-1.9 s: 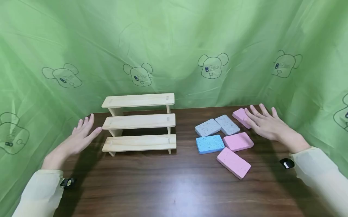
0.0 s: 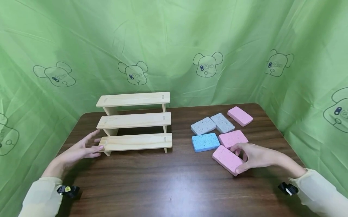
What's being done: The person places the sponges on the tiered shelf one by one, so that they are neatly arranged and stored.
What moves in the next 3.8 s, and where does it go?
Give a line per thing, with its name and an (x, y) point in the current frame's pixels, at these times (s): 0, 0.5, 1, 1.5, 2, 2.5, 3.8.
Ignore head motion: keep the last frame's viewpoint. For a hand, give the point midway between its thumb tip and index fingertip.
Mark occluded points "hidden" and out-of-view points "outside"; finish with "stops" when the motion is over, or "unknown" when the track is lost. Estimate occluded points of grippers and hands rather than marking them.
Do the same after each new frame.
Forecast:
pink sponge: (228, 160) (226, 160) (218, 158) (217, 159) (217, 161) (215, 155) (151, 100)
bright blue sponge: (206, 142) (200, 142) (193, 141) stops
right hand: (234, 162) (231, 162) (226, 158) (227, 160) (227, 161) (226, 155) (161, 102)

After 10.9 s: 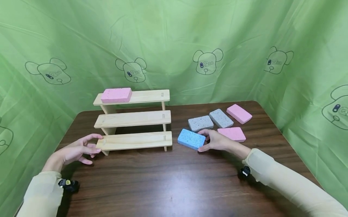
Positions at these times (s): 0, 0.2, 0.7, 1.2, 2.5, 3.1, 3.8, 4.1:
bright blue sponge: (191, 139) (192, 139) (192, 136) (194, 131) (180, 112) (161, 92) (154, 91) (151, 92)
right hand: (198, 143) (198, 143) (199, 138) (200, 130) (189, 107) (172, 87) (163, 85) (160, 87)

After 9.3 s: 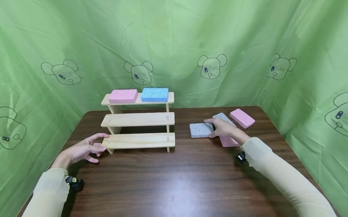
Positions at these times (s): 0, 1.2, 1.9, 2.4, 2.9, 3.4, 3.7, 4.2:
gray speckled sponge: (202, 130) (198, 130) (197, 129) (197, 130) (197, 129) (196, 127) (197, 125) (192, 121)
right hand: (207, 129) (204, 131) (203, 131) (203, 131) (204, 131) (204, 127) (204, 126) (200, 122)

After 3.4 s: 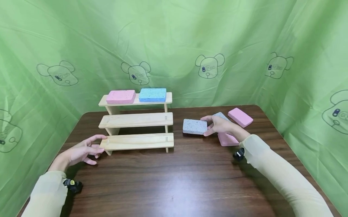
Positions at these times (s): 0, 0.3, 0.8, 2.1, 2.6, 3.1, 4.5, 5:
gray speckled sponge: (195, 127) (195, 125) (191, 121) (132, 116) (122, 113) (119, 117) stops
right hand: (203, 127) (203, 126) (199, 122) (140, 116) (131, 115) (127, 117) stops

